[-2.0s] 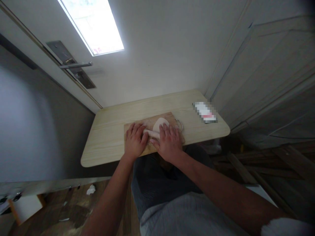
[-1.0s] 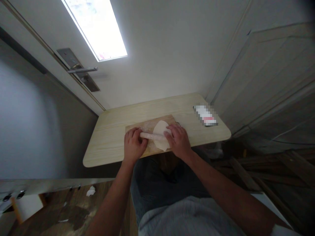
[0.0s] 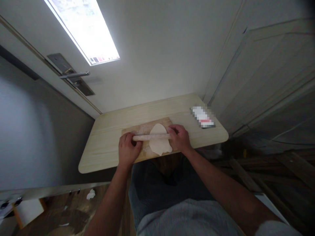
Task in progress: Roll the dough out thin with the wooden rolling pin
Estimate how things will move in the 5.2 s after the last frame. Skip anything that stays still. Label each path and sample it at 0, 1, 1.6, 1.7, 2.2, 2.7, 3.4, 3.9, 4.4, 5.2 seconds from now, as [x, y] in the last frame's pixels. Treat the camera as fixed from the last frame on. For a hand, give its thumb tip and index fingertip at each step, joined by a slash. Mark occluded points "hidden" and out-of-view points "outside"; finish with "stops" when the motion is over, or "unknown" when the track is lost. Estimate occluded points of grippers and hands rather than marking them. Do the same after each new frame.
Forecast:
wooden rolling pin: [153, 137] [151, 135] [150, 130] [149, 130] [146, 129] [145, 128] [147, 129] [149, 127] [153, 131] [149, 130]
flat sheet of dough: [160, 140] [160, 140] [160, 141] [160, 141] [152, 140] [148, 141] [154, 140] [154, 136] [154, 136] [152, 137]
left hand: [139, 141]/[136, 136] [138, 141]/[136, 137] [138, 139]/[135, 136] [138, 139]/[134, 136] [136, 138]/[133, 136] [135, 138]/[132, 137] [135, 138]/[133, 136] [138, 137]/[135, 135] [142, 137]/[142, 134] [139, 133]/[139, 131]
right hand: [169, 129]/[169, 129] [170, 128]/[169, 130] [171, 140]/[168, 129] [172, 144]/[168, 129] [157, 149]/[160, 131] [150, 151]/[145, 132] [161, 148]/[155, 133] [164, 130]/[167, 120] [163, 122]/[165, 124] [156, 122]/[158, 119]

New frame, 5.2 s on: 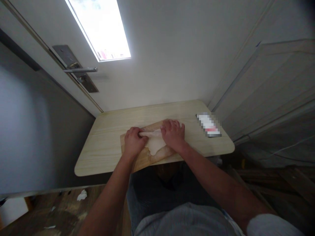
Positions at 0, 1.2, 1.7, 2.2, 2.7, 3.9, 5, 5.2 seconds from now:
wooden rolling pin: [154, 134] [158, 130] [158, 127] [158, 126] [155, 128] [155, 128] [155, 126] [155, 126]
wooden cutting board with metal handle: [150, 145] [150, 145] [152, 144] [151, 146] [155, 154] [152, 150] stops
left hand: [143, 137]/[143, 134] [155, 125]/[151, 126] [154, 123]/[151, 124] [153, 122]/[150, 124] [155, 127]/[149, 131] [154, 128]/[149, 124] [151, 119]/[149, 120] [151, 118]/[148, 121]
right hand: [163, 127]/[163, 123] [163, 126]/[164, 119] [162, 124]/[164, 118] [161, 122]/[162, 116] [159, 123]/[156, 118] [160, 120]/[162, 113] [158, 115]/[161, 111] [158, 113]/[161, 110]

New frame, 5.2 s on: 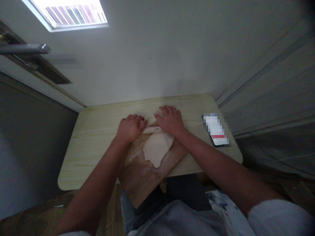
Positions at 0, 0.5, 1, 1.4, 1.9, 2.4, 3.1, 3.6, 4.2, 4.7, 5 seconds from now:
wooden rolling pin: [152, 130] [152, 135] [153, 140] [154, 144] [154, 152] [156, 157] [145, 145] [142, 146] [142, 146] [151, 149] [156, 153]
left hand: [147, 121]/[143, 122] [147, 129]/[140, 134] [148, 140]/[145, 134] [149, 148]/[145, 137] [149, 161]/[147, 149] [149, 167]/[148, 156] [141, 167]/[138, 162] [140, 166]/[136, 160] [140, 166]/[136, 159] [146, 168]/[142, 161] [149, 169]/[145, 163]
right hand: [156, 115]/[160, 108] [157, 123]/[160, 114] [156, 137]/[166, 121] [157, 146]/[167, 128] [158, 162]/[171, 139] [162, 171]/[171, 148] [172, 136]/[166, 129] [167, 141]/[166, 141] [168, 139]/[167, 139] [166, 145]/[167, 145] [173, 134]/[172, 132]

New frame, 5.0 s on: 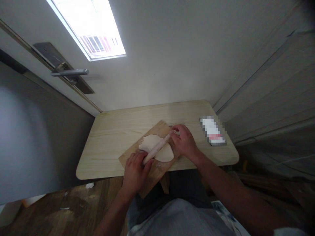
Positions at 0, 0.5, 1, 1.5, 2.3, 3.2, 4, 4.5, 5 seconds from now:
wooden rolling pin: [158, 147] [153, 151] [150, 148] [149, 145] [147, 142] [150, 151] [155, 151] [150, 153] [142, 153]
flat sheet of dough: [157, 148] [156, 148] [157, 149] [156, 148] [156, 148] [154, 148] [156, 147] [154, 150] [153, 153]
left hand: [152, 161]/[149, 156] [146, 157]/[146, 154] [138, 146]/[139, 142] [137, 139]/[138, 136] [134, 133]/[137, 132] [138, 148]/[140, 143] [146, 156]/[143, 143] [140, 163]/[139, 153] [131, 162]/[131, 156]
right hand: [173, 132]/[172, 130] [154, 133]/[157, 128] [152, 130]/[157, 122] [151, 124]/[158, 120] [151, 121]/[157, 119] [155, 142]/[161, 132] [167, 156]/[167, 149] [159, 155]/[158, 147] [144, 134]/[146, 133]

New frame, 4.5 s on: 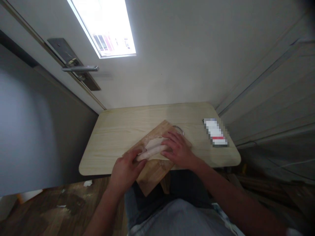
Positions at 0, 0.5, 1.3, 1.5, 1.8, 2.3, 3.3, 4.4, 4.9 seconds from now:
wooden rolling pin: [154, 151] [146, 151] [144, 151] [143, 149] [142, 149] [142, 147] [143, 143] [156, 141] [156, 141]
left hand: [144, 160]/[143, 151] [135, 160]/[134, 154] [157, 162]/[150, 146] [155, 159]/[150, 144] [152, 154]/[150, 142] [149, 148]/[149, 139] [149, 144]/[148, 137] [153, 135]/[151, 129] [152, 132]/[149, 134]
right hand: [162, 154]/[162, 146] [149, 133]/[151, 131] [152, 132]/[153, 130] [150, 130]/[152, 127] [148, 128]/[152, 125] [147, 125]/[151, 122] [145, 122]/[151, 122] [163, 130]/[165, 123] [161, 126]/[165, 124]

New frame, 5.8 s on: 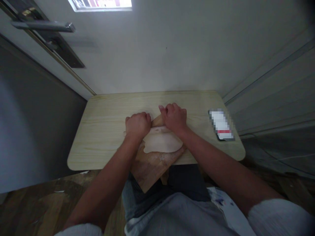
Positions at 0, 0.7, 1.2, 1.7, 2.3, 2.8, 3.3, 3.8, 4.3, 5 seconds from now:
wooden rolling pin: [155, 130] [155, 130] [156, 132] [158, 135] [160, 136] [149, 132] [148, 131] [145, 132] [145, 133] [155, 136]
flat sheet of dough: [162, 142] [162, 141] [162, 143] [161, 143] [165, 142] [162, 142] [161, 140] [159, 134] [158, 138] [162, 137]
left hand: [149, 114]/[145, 120] [148, 115]/[145, 118] [149, 120]/[147, 116] [155, 138]/[150, 129] [146, 148]/[143, 141] [145, 147]/[140, 141] [144, 146]/[139, 140] [141, 148]/[137, 142] [142, 148]/[138, 142] [147, 148]/[144, 140]
right hand: [161, 106]/[167, 111] [159, 107]/[166, 108] [158, 114]/[166, 106] [160, 136]/[166, 123] [182, 136]/[182, 135] [169, 138]/[175, 131] [170, 133]/[166, 132] [161, 117]/[158, 112] [166, 133]/[161, 127] [177, 117]/[173, 114]

